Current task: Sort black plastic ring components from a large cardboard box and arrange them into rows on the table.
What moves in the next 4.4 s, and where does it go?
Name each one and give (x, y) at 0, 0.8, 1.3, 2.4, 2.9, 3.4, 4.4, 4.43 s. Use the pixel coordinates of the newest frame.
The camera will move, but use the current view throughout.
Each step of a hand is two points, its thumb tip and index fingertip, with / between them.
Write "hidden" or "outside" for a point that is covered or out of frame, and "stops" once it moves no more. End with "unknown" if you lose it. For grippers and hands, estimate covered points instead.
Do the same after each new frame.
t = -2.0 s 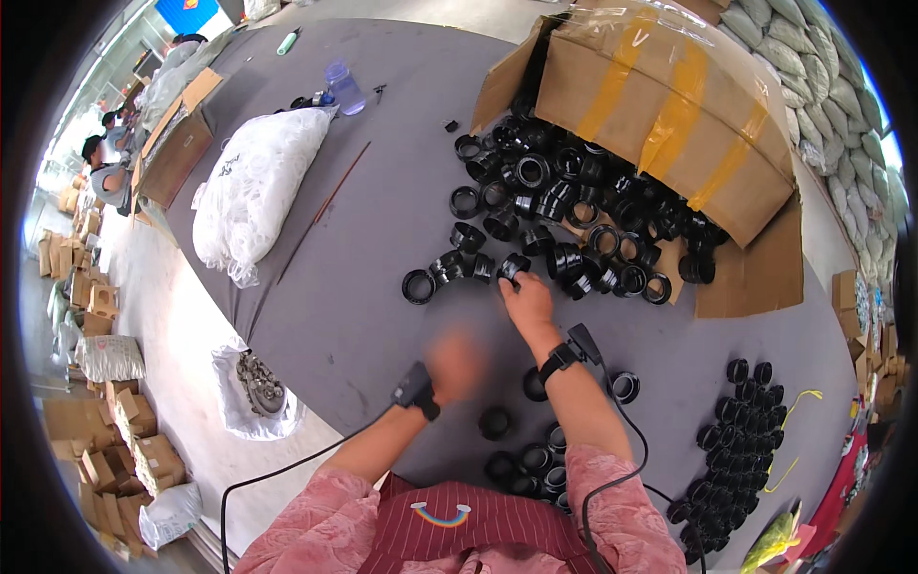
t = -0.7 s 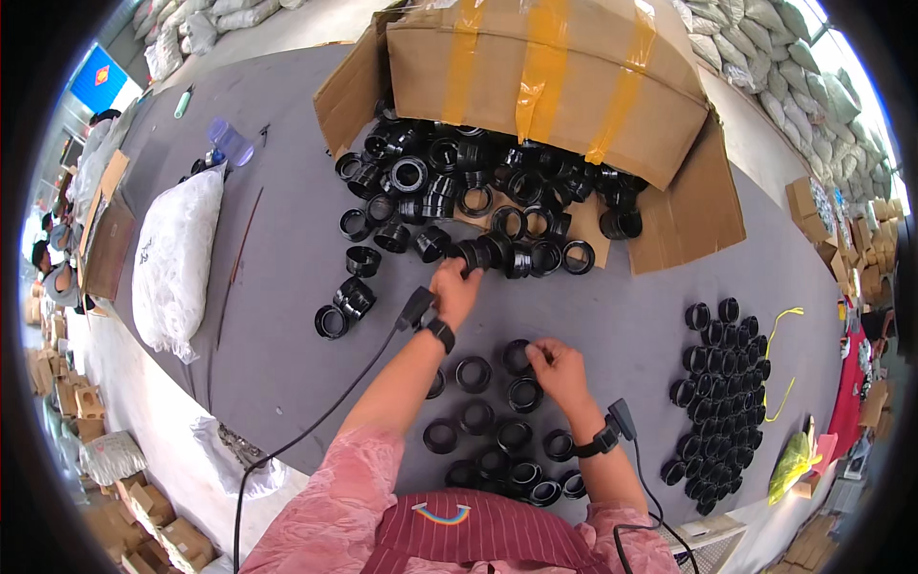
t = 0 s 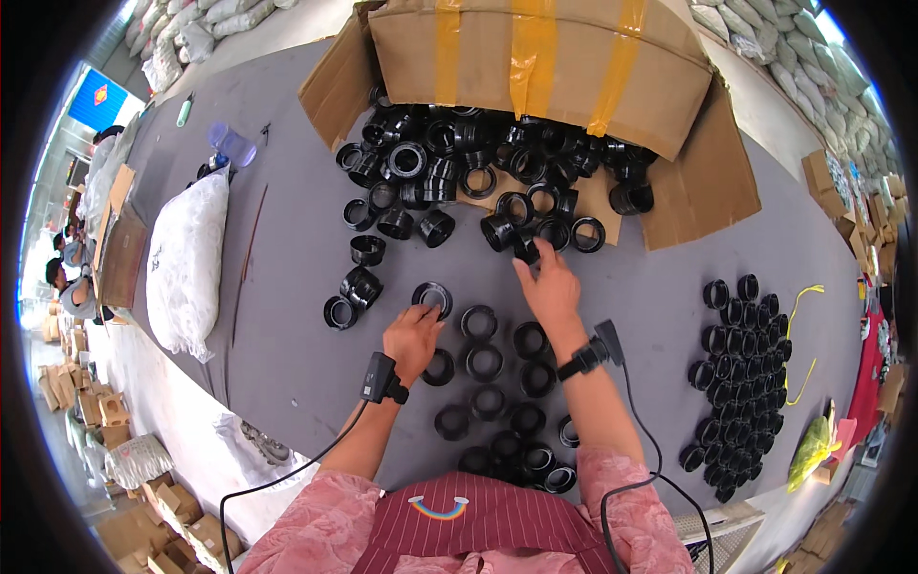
black plastic ring: (432, 300) (494, 331) stops
black plastic ring: (528, 248) (551, 246) (611, 322) (632, 351) stops
black plastic ring: (498, 231) (503, 259) (572, 307) stops
black plastic ring: hidden (516, 225) (508, 215) (521, 305) stops
black plastic ring: hidden hidden hidden (520, 226) (513, 223) (518, 270) stops
black plastic ring: hidden hidden hidden (552, 226) (591, 272) (597, 283) (611, 306) (611, 306)
black plastic ring: hidden hidden hidden hidden (555, 195) (555, 237) (585, 275) (585, 275)
black plastic ring: hidden hidden hidden hidden (521, 180) (536, 200) (497, 238) (496, 238)
left hand: (445, 328)/(441, 312) (495, 283)/(492, 263) (506, 250)/(503, 216) (514, 285)/(524, 253) (512, 230)/(500, 211) (538, 222)/(534, 184) (511, 248)/(514, 219) (510, 248)/(512, 218)
right hand: (525, 264)/(536, 251) (547, 271)/(553, 254) (624, 310)/(622, 317) (538, 242)/(553, 230) (585, 282)/(593, 279) (566, 232)/(568, 220) (598, 226)/(606, 209) (611, 216)/(624, 198)

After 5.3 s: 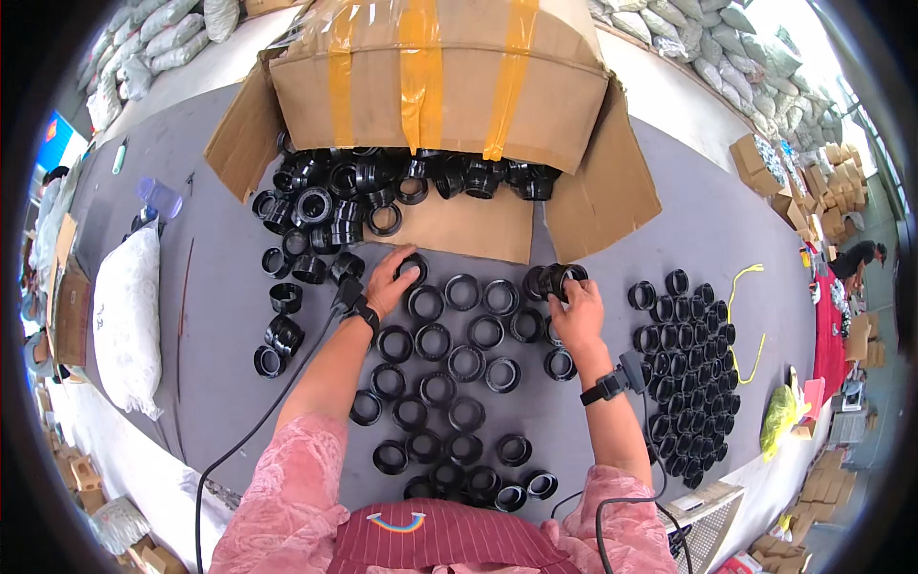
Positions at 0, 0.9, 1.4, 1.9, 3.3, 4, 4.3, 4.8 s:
black plastic ring: (526, 326) (526, 326) (526, 326) (523, 329) (582, 359) hidden hidden hidden
black plastic ring: (501, 297) (501, 297) (501, 297) (501, 297) (589, 325) stops
black plastic ring: (410, 268) (409, 268) (424, 271) hidden (567, 345) (564, 346) stops
black plastic ring: (462, 291) (462, 291) (462, 291) (473, 289) (565, 310) stops
black plastic ring: (538, 283) (536, 281) (536, 281) (539, 287) (587, 290) stops
black plastic ring: (556, 280) (569, 298) (568, 291) (570, 296) (612, 308) stops
black plastic ring: (572, 278) (587, 295) (596, 307) (637, 317) stops
left hand: (413, 271)/(414, 248) (411, 268)/(413, 248) (428, 274)/(425, 249) (473, 318)/(478, 280) (545, 347)/(547, 317) (400, 469)/(398, 442) (374, 488)/(369, 464) (369, 512)/(359, 490)
right hand: (553, 296)/(565, 289) (572, 313)/(581, 302) (579, 326)/(596, 310) (529, 309)/(541, 294) (607, 355)/(622, 339) (538, 381)/(557, 345) (560, 373)/(584, 345) (595, 347)/(597, 340)

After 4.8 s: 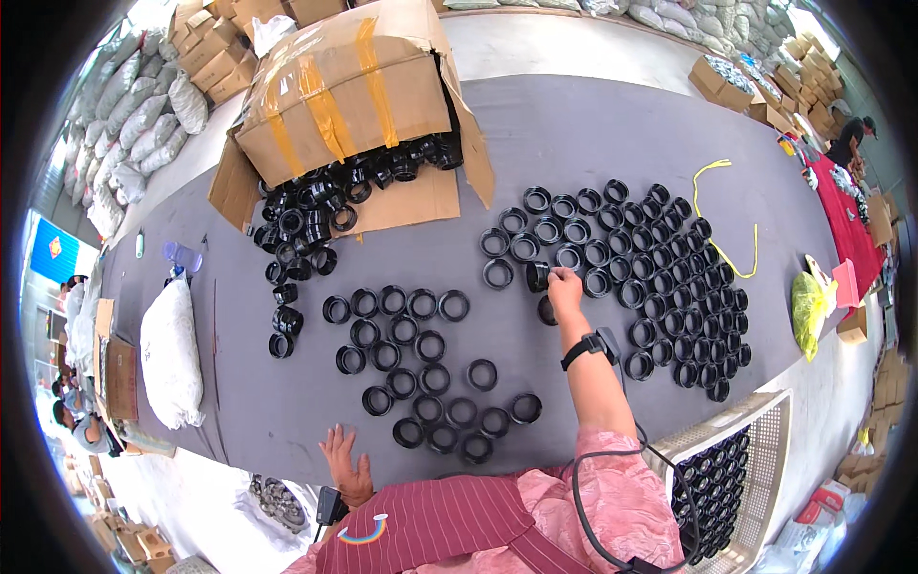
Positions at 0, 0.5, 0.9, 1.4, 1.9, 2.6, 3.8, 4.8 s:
black plastic ring: (482, 375) (482, 375) (482, 375) (482, 375) (534, 340) (588, 307) hidden hidden
black plastic ring: (525, 408) (525, 408) (525, 408) (525, 408) (567, 397) (636, 356) hidden hidden
black plastic ring: (493, 422) (493, 422) (493, 422) (494, 420) (500, 442) (492, 447) stops
black plastic ring: (460, 412) (460, 412) (460, 412) (469, 400) (545, 376) (607, 332) hidden hidden
black plastic ring: (427, 409) (427, 409) (427, 409) (436, 398) (517, 354) (571, 325) hidden hidden
black plastic ring: (409, 432) (409, 432) (409, 432) (419, 427) (489, 379) (570, 400) (570, 400) (629, 398)
left hand: (365, 456)/(352, 434) (370, 474)/(356, 455) (384, 488)/(367, 468) (376, 479)/(364, 460) (347, 489)/(339, 472) (371, 506)/(361, 490) (367, 485)/(365, 477) (382, 475)/(381, 468)
right hand: (549, 273)/(552, 267) (539, 295)/(542, 276) (415, 392)/(409, 349) (439, 440)/(425, 419) (495, 396)/(497, 374) (562, 341)/(578, 322) (609, 318)/(622, 303) (526, 420)/(529, 392)

